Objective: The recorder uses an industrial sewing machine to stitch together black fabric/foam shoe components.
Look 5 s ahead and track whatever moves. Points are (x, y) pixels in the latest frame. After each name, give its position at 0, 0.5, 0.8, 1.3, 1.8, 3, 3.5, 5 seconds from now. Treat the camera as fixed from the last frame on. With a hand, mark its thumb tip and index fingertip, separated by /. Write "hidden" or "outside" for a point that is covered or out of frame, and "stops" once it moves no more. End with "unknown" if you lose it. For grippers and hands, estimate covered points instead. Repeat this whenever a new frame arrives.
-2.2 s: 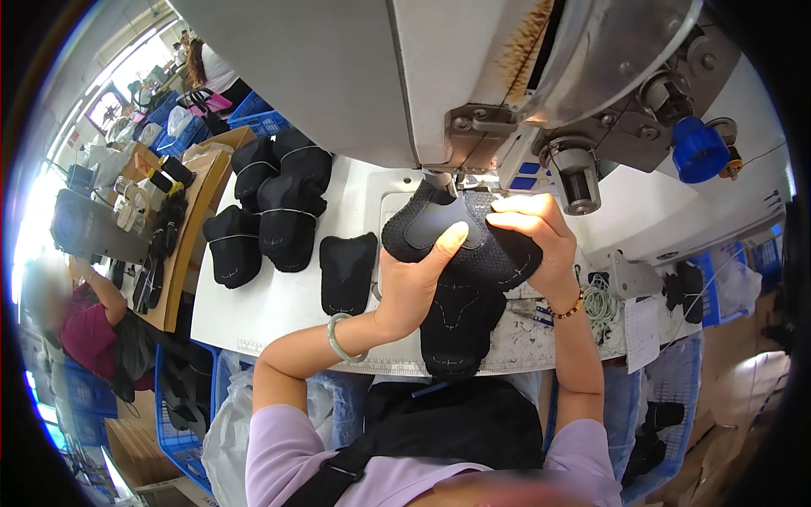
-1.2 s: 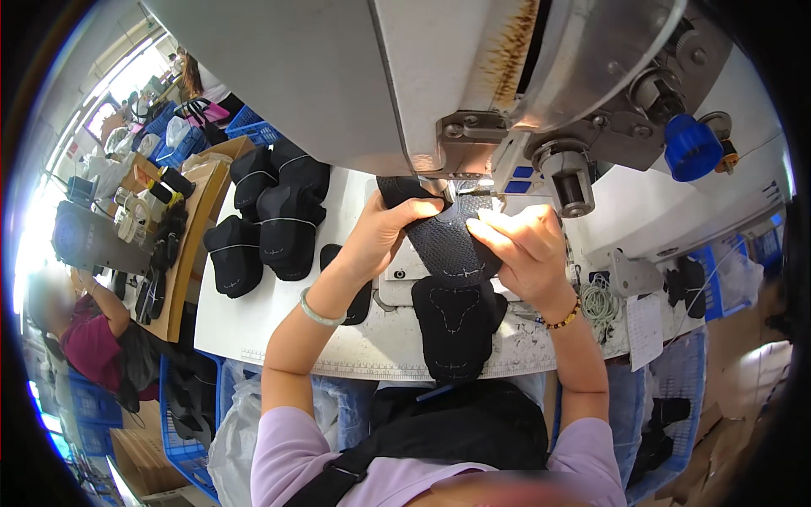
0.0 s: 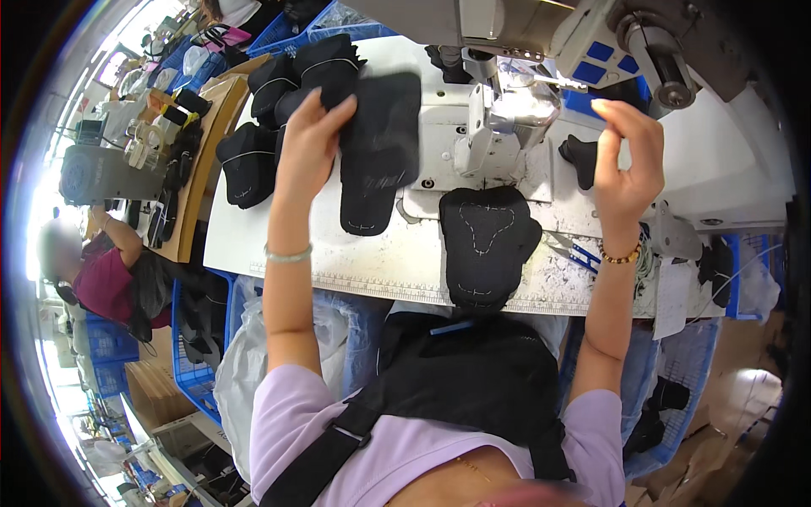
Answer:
black mesh shoe tongue with patch: (378, 127) (388, 176) (349, 183) stops
black mesh shoe tongue: (485, 245) (485, 245) (485, 245) (481, 249) (489, 243) (487, 168) (482, 173) (498, 119)
black T-shaped patch: (580, 157) (582, 157) (579, 154) (493, 223) (496, 203) (487, 152) (478, 152) (489, 114)
left hand: (354, 95)/(352, 93) (381, 186)/(367, 153) (389, 202)/(379, 166) (464, 228)/(460, 184) (480, 206)/(479, 195) (478, 160)/(490, 153) (469, 151)/(480, 147) (474, 94)/(485, 93)
right hand: (606, 125)/(598, 108) (589, 162)/(604, 155) (580, 173)/(592, 164) (519, 244)/(525, 240) (493, 238)/(501, 237) (493, 178)/(512, 189) (525, 189)/(532, 188) (511, 161)/(523, 121)

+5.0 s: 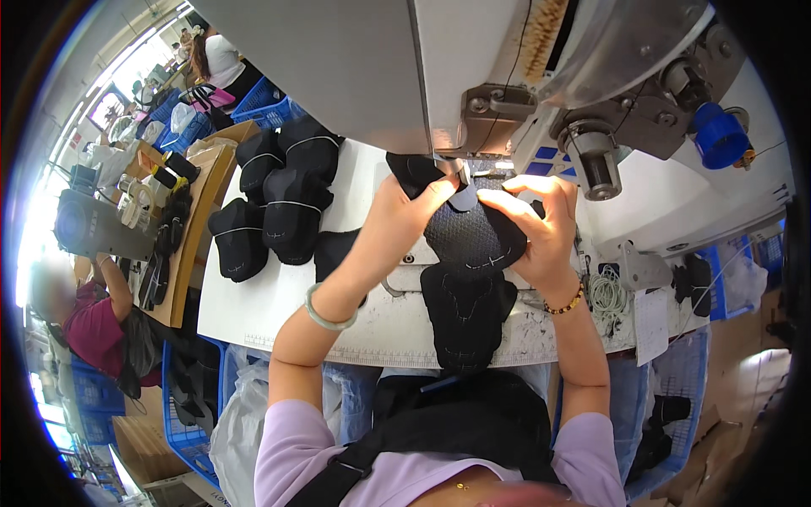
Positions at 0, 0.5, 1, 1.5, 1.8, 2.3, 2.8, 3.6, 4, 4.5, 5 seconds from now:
black mesh shoe tongue: (463, 221) (455, 218) (455, 222) (454, 213) (456, 211) (454, 208) (461, 205) (461, 203) (457, 207) (455, 206) (462, 210)
black T-shaped patch: (459, 194) (457, 195) (455, 196) (447, 186) (446, 187) (438, 185) (420, 189) (419, 198) (423, 200) (430, 208) (457, 214)
left hand: (445, 178)/(454, 176) (449, 182)/(456, 174) (447, 187)/(453, 178) (447, 172)/(456, 163) (446, 169)/(453, 160) (443, 170)/(452, 160) (439, 178)/(451, 175) (443, 193)/(445, 178) (413, 180)/(433, 178) (435, 188)/(443, 178) (449, 202)/(450, 196)
right hand: (481, 234)/(489, 198) (489, 239)/(480, 211) (501, 243)/(471, 212) (498, 230)/(471, 201) (488, 230)/(474, 210) (495, 229)/(483, 210) (528, 216)/(509, 194) (527, 206)/(524, 181) (530, 188)/(524, 171) (528, 195)/(539, 178) (526, 204)/(527, 208)

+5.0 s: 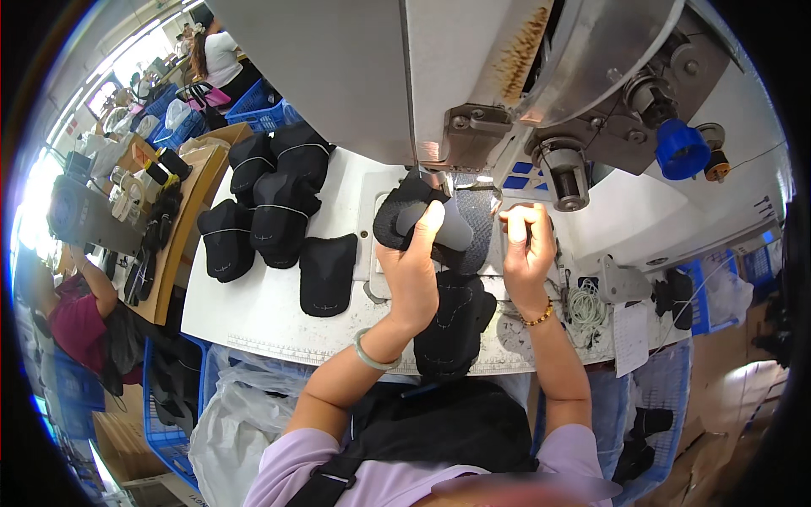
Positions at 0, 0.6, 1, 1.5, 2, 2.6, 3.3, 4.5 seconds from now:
black T-shaped patch: (441, 223) (444, 218) (454, 225) (460, 225) (451, 216) (437, 202) hidden hidden
left hand: (433, 211)/(434, 205) (401, 244)/(426, 211) (435, 238)/(452, 221) (435, 237)/(449, 218) (426, 221)/(440, 204) (411, 204)/(430, 191) (417, 208)/(434, 196) (419, 219)/(432, 207)
right hand: (508, 216)/(509, 220) (473, 226)/(472, 240) (479, 229)/(490, 234) (490, 245)/(482, 231) (474, 238)/(469, 226) (464, 229)/(461, 212) (472, 229)/(468, 215) (465, 225)/(466, 205)

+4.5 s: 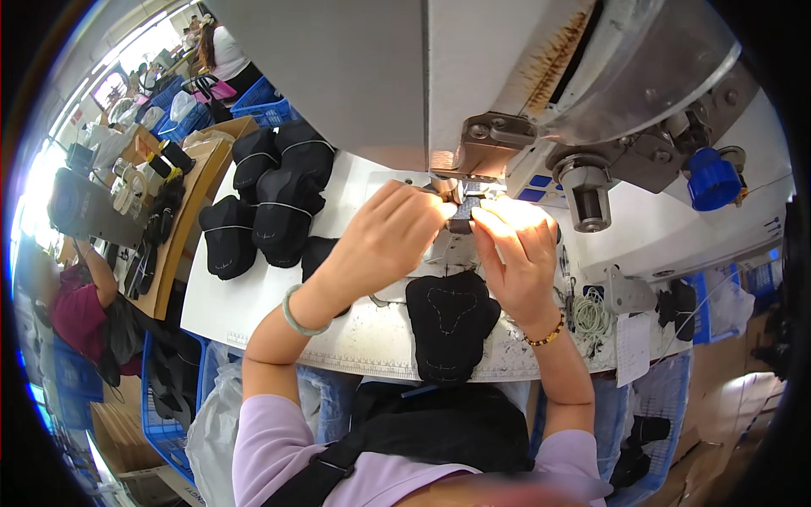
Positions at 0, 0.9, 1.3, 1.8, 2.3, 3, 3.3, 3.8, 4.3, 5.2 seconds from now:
black mesh shoe tongue: (463, 215) (444, 232) (464, 247) (461, 247) (452, 231) (450, 212) (442, 205) (430, 216) (431, 226) (442, 236)
black T-shaped patch: hidden (432, 234) (462, 242) (462, 238) (454, 221) (447, 206) (441, 199) (437, 200) (436, 203) (424, 216)
left hand: (426, 224)/(440, 212) (402, 245)/(443, 212) (427, 259)/(459, 220) (422, 253)/(455, 220) (418, 230)/(447, 204) (424, 213)/(437, 187) (417, 171)/(422, 161) (424, 185)/(440, 180) (423, 200)/(437, 197) (428, 214)/(438, 202)
right hand: (473, 231)/(475, 212) (454, 257)/(455, 246) (480, 257)/(478, 246) (485, 261)/(482, 255) (479, 252)/(471, 237) (473, 237)/(469, 219) (472, 226)/(472, 211) (470, 230)/(472, 207) (467, 242)/(462, 225) (476, 255)/(460, 237)

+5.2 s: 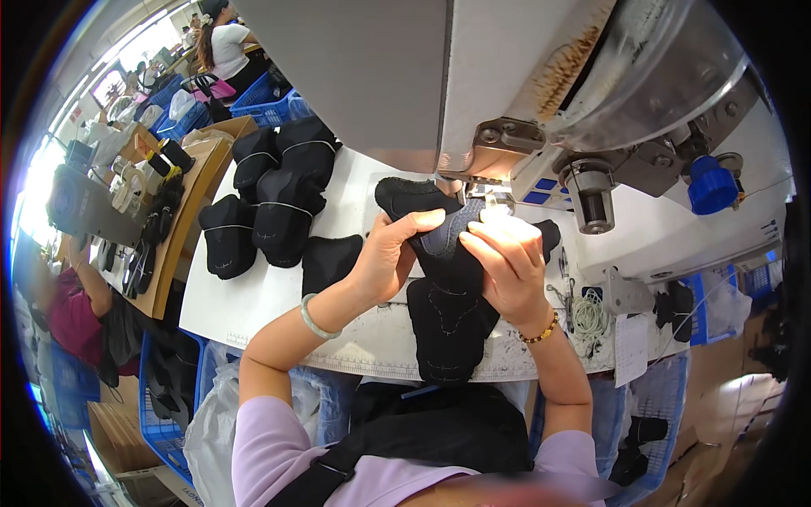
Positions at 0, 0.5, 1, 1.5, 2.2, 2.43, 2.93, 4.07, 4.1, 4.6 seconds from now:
black mesh shoe tongue: (446, 236) (473, 243) (474, 244) (459, 235) (456, 231) (455, 220) (327, 265) (336, 278) stops
black mesh shoe tongue: (451, 331) (451, 331) (451, 331) (451, 331) (451, 331) (451, 331) (451, 331) (458, 296) (460, 294) (457, 284)
black T-shaped patch: (428, 215) (445, 228) (444, 225) (440, 194) (442, 199) (448, 200) (337, 256) (327, 257) stops
black T-shaped patch: (549, 236) (549, 236) (549, 236) (549, 236) (540, 235) (539, 235) (535, 235) (473, 279) (476, 278) (468, 269)
left hand: (432, 214)/(442, 202) (460, 233)/(464, 227) (465, 227)/(466, 223) (444, 204)/(446, 191) (426, 190)/(440, 184) (414, 173)/(422, 163) (310, 256)/(290, 233) (440, 286)/(446, 271) (441, 288)/(448, 271) (457, 270)/(465, 263)
right hand: (479, 255)/(463, 237) (495, 257)/(496, 235) (497, 247)/(499, 226) (498, 252)/(485, 230) (496, 251)/(486, 230) (537, 220)/(535, 206) (538, 255)/(548, 243) (469, 313)/(474, 314) (467, 311)/(473, 312) (475, 281)/(486, 283)

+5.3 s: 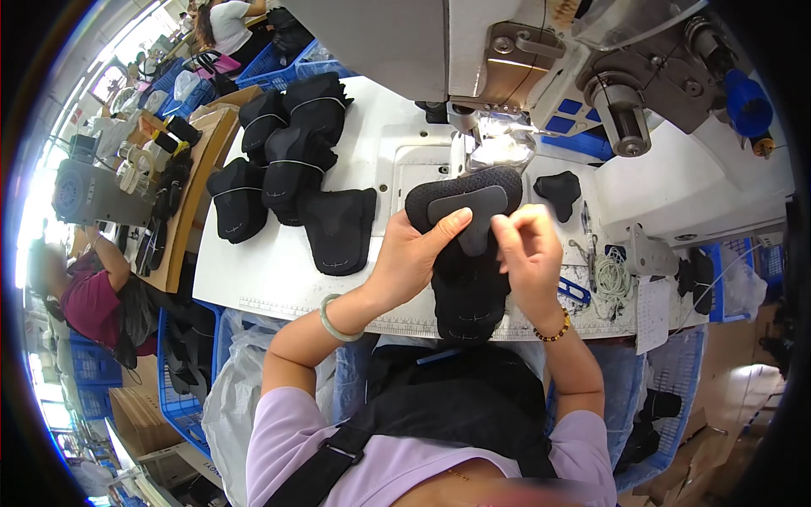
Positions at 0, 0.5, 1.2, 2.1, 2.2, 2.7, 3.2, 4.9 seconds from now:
black mesh shoe tongue: (466, 231) (458, 222) (476, 182) (471, 181) (470, 179) (466, 172) (463, 166) (468, 170)
black T-shaped patch: (471, 212) (445, 186) (460, 152) (464, 156) (464, 156) (454, 147) (450, 144) (435, 159)
left hand: (463, 214)/(472, 204) (436, 176)/(449, 174) (452, 133)/(460, 124) (460, 144)/(468, 134) (459, 146)/(470, 135) (454, 134)/(469, 131) (450, 133)/(462, 124) (414, 160)/(433, 145)
right hand: (495, 224)/(506, 230) (486, 222)/(467, 209) (482, 203)/(488, 158) (492, 212)/(487, 173) (498, 214)/(485, 175) (514, 204)/(483, 164) (506, 206)/(487, 176) (540, 170)/(537, 148)

